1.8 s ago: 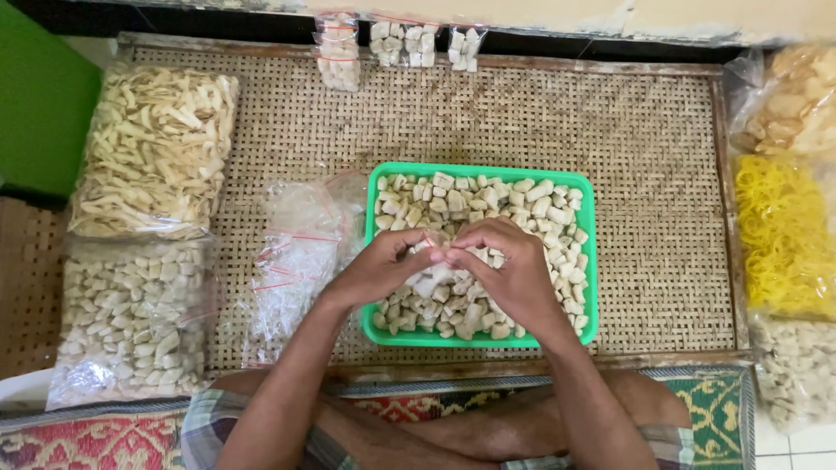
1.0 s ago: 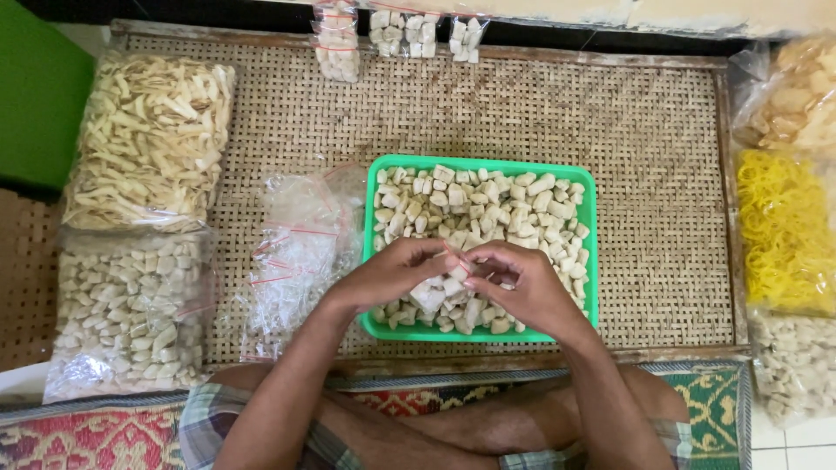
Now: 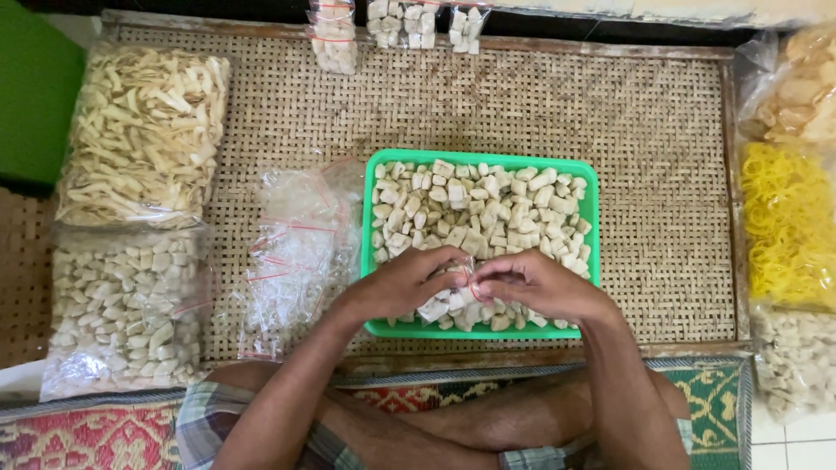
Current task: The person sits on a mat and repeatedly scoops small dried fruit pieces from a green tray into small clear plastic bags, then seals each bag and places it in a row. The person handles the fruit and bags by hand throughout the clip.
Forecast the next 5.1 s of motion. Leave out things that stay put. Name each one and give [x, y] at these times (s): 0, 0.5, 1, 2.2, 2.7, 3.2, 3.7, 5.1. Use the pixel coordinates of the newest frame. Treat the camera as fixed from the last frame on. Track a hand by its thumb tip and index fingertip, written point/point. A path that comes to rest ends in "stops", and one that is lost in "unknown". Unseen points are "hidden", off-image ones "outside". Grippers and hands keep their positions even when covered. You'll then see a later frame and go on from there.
small clear zip bag of dried fruit: [447, 296] [447, 295] [446, 292] [451, 287] [456, 259] [373, 94] [360, 67] [346, 80]
left hand: [461, 276]/[472, 264] [465, 265]/[471, 270] [460, 258]/[471, 262] [455, 251]/[462, 253] [451, 282]/[452, 246] [341, 185]/[339, 175] [317, 171]/[322, 165] [339, 229]/[308, 199]
right hand: [480, 288]/[466, 291] [486, 281]/[480, 272] [480, 279]/[472, 262] [472, 269]/[476, 265] [476, 256]/[467, 228] [382, 77]/[377, 72] [368, 57]/[366, 58] [509, 277]/[519, 260]

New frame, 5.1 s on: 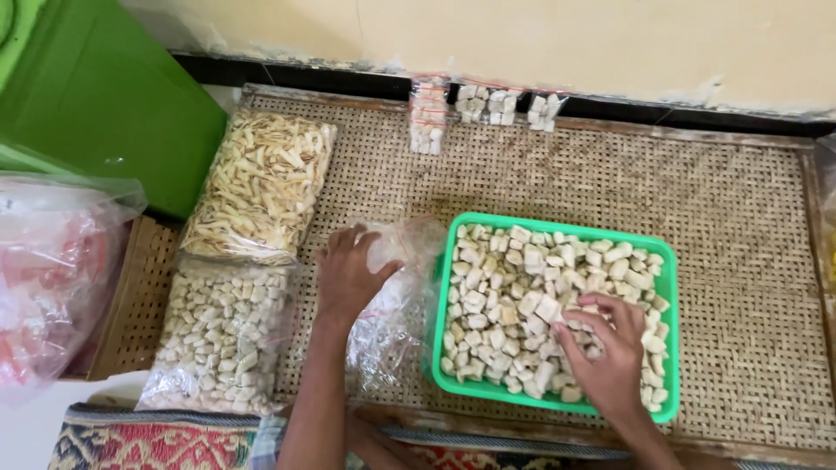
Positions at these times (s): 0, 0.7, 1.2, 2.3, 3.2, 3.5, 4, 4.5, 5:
small clear zip bag: hidden hidden hidden hidden [375, 248] [512, 322] [544, 343] [529, 331] [520, 343]
left hand: [401, 266]/[378, 237] [381, 295]/[371, 279] [389, 289]/[383, 290] [379, 282]/[358, 265] [381, 247]/[383, 238] [480, 308]/[496, 303] [507, 348]/[507, 346] [516, 359]/[524, 357] [525, 369]/[528, 367]
right hand: [556, 328]/[568, 313] [556, 355]/[564, 346] [534, 360]/[540, 352] [530, 356]/[537, 349] [521, 351]/[529, 339] [507, 360]/[543, 318] [561, 341]/[599, 311] [519, 373]/[530, 351] [533, 372]/[518, 361]

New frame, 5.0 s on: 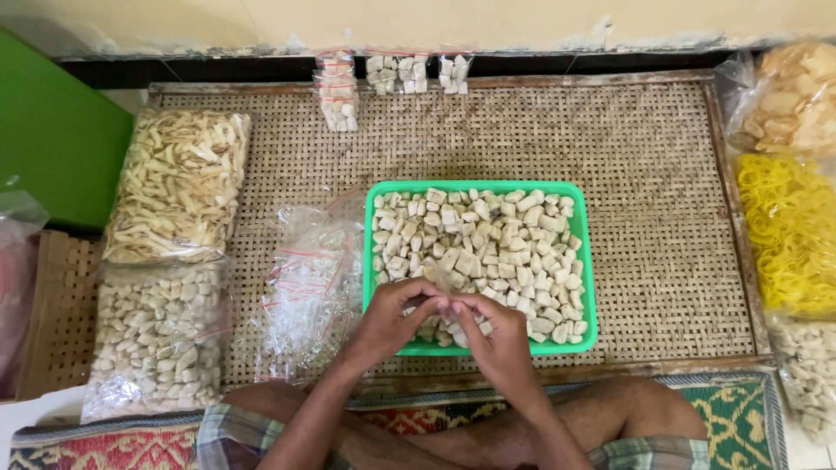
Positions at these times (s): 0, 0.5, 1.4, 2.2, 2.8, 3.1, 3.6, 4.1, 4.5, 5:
small clear zip bag: [441, 283] [437, 286] [437, 319] [437, 296] [420, 277] [447, 282] [472, 323] [460, 290] [454, 288] [446, 278]
pale dried fruit piece: hidden hidden hidden hidden [502, 222] [469, 282] [457, 288] [444, 294] [439, 299] [427, 288]
left hand: [447, 306]/[450, 304] [463, 316]/[461, 311] [415, 321]/[400, 251] [447, 323]/[447, 276] [446, 292]/[427, 251] [469, 302]/[444, 259] [489, 350]/[485, 279] [434, 293]/[449, 281] [432, 283]/[447, 279] [421, 268]/[427, 277]
right hand: [456, 308]/[443, 301] [455, 314]/[449, 287] [469, 326]/[455, 307] [469, 293]/[458, 285] [494, 227]/[493, 219] [474, 294]/[484, 283] [471, 322]/[455, 315] [491, 310]/[465, 286] [478, 311]/[455, 298] [475, 296]/[462, 283]

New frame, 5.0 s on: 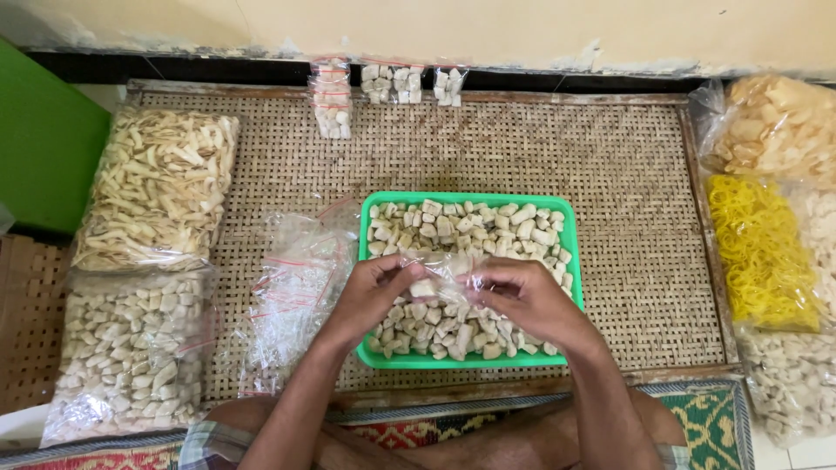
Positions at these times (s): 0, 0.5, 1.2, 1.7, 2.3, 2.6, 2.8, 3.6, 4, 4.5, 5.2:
small clear zip bag: [441, 277] [383, 236] [382, 229] [378, 227] [400, 235] [416, 251] [422, 260] [438, 273] [441, 282] [456, 296] [451, 305]
pale dried fruit piece: hidden hidden hidden hidden [466, 237] [456, 253] [442, 255] [433, 270] [437, 274] hidden hidden
left hand: [416, 267]/[421, 276] [357, 240]/[359, 242] [363, 236]/[354, 207] [357, 234]/[344, 200] [382, 247]/[371, 215] [400, 261]/[394, 232] [415, 275]/[419, 252] [437, 280]/[431, 260] [442, 290]/[441, 265] [441, 285]/[460, 273] [435, 299]/[440, 285]
right hand: [471, 294]/[458, 282] [485, 242]/[471, 229] [433, 246]/[434, 240] [411, 261]/[415, 253] [469, 244]/[471, 234] [468, 260]/[460, 252] [460, 268]/[454, 261] [449, 284]/[442, 273] [468, 288]/[450, 275] [474, 313]/[455, 293] [464, 316]/[459, 315]

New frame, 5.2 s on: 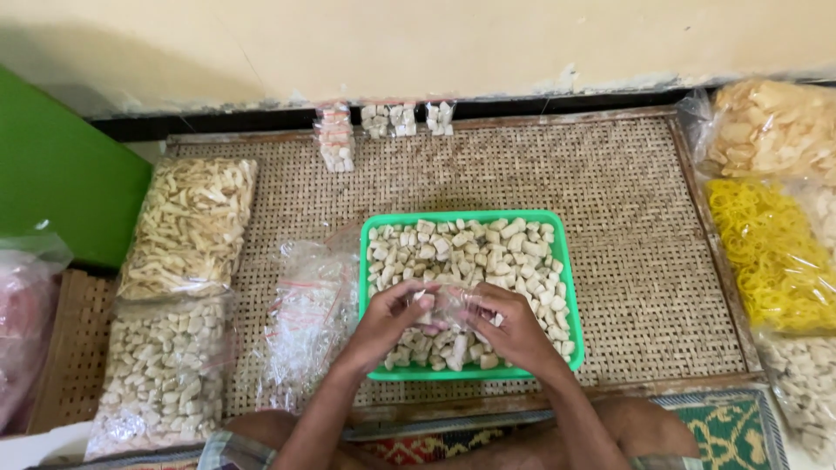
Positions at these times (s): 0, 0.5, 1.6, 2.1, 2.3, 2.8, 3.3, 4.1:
small clear zip bag: [445, 305] [440, 312] [445, 294] [368, 252] [362, 252] [369, 265] [412, 273] [441, 304]
pale dried fruit piece: hidden hidden hidden hidden hidden hidden [461, 268] [450, 297]
left hand: [430, 300]/[437, 289] [430, 310]/[430, 296] [430, 296]/[435, 288] [352, 253]/[367, 230] [343, 249]/[364, 246] [322, 246]/[354, 241] [383, 259]/[399, 257] [455, 304]/[454, 288]
right hand: [456, 314]/[453, 313] [462, 323]/[452, 301] [470, 301]/[456, 286] [489, 294]/[483, 277] [453, 291]/[447, 273] [412, 259]/[415, 253] [466, 280]/[467, 263] [465, 317]/[467, 298]

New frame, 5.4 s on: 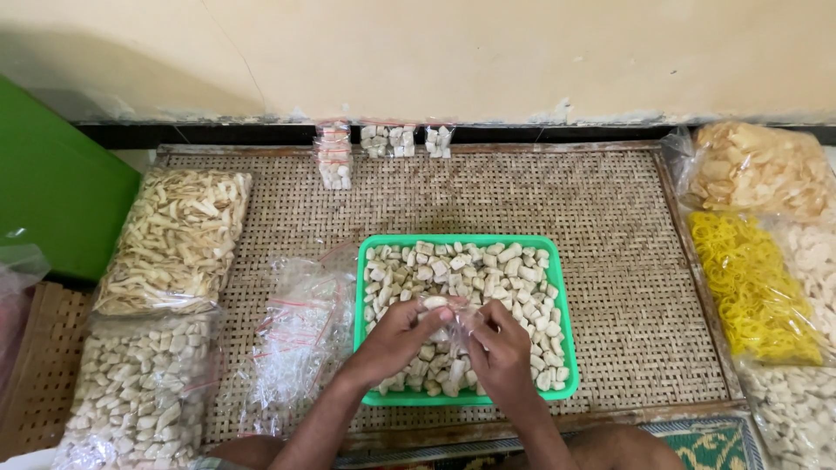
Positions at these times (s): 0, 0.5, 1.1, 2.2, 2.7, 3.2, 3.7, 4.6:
small clear zip bag: [448, 317] [437, 307] [391, 270] [437, 300] [433, 305] [444, 314] [456, 317] [456, 317]
pale dried fruit piece: hidden hidden hidden [475, 306] [455, 314] hidden hidden hidden
left hand: [448, 312]/[466, 306] [423, 287]/[434, 285] [360, 254]/[380, 248] [406, 279]/[423, 277] [455, 325]/[441, 294] [458, 337]/[447, 302] [446, 312]/[449, 300] [439, 306]/[443, 298]
right hand: [457, 326]/[457, 316] [468, 313]/[461, 318] [423, 327]/[413, 314] [469, 317]/[482, 300] [456, 328]/[462, 307] [461, 339]/[458, 308] [487, 326]/[479, 327] [490, 327]/[483, 344]

